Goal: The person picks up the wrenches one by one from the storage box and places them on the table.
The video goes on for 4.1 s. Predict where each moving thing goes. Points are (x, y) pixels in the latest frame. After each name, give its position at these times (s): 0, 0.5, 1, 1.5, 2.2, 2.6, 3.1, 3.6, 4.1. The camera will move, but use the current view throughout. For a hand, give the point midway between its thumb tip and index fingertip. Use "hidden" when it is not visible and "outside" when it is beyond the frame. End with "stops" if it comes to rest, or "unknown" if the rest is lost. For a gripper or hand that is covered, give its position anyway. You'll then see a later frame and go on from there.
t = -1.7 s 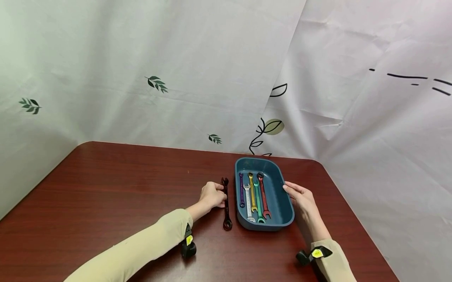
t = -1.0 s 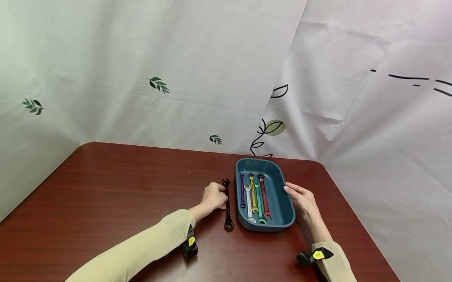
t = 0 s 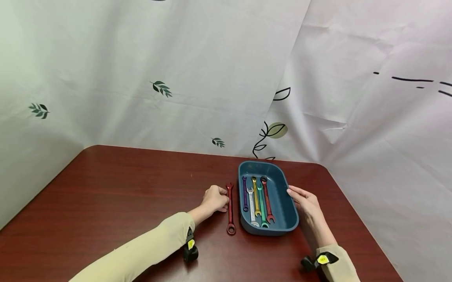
left hand: (225, 199) (226, 198) (228, 187) (228, 184) (230, 180) (234, 180) (240, 179) (246, 181) (251, 182)

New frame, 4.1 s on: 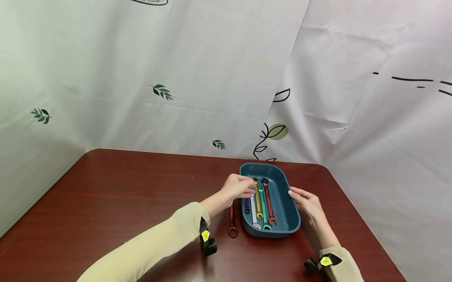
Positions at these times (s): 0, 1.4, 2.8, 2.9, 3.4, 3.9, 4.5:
left hand: (252, 183) (260, 186) (266, 189) stops

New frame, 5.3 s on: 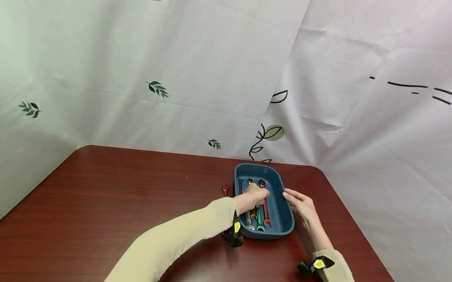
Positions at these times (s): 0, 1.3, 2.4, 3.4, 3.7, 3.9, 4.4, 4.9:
red combination wrench: (265, 204) (272, 207) (273, 207) stops
left hand: (263, 195) (268, 198) (271, 198) (271, 200) (268, 198) (271, 199) stops

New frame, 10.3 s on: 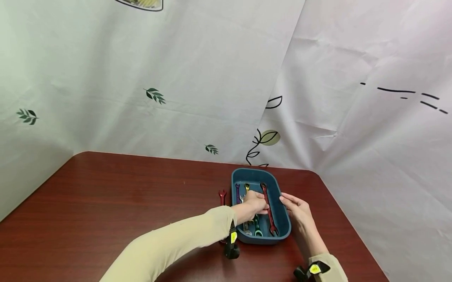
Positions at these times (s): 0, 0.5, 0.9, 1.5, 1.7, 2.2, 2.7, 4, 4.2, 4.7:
red combination wrench: (268, 209) (267, 207) (265, 206) (263, 203) (262, 202) (258, 200) (253, 199) (244, 199) (242, 200) (236, 200)
left hand: (264, 203) (262, 202) (262, 201) (258, 197) (258, 196) (255, 196) (251, 194) (239, 193) (237, 193) (231, 193)

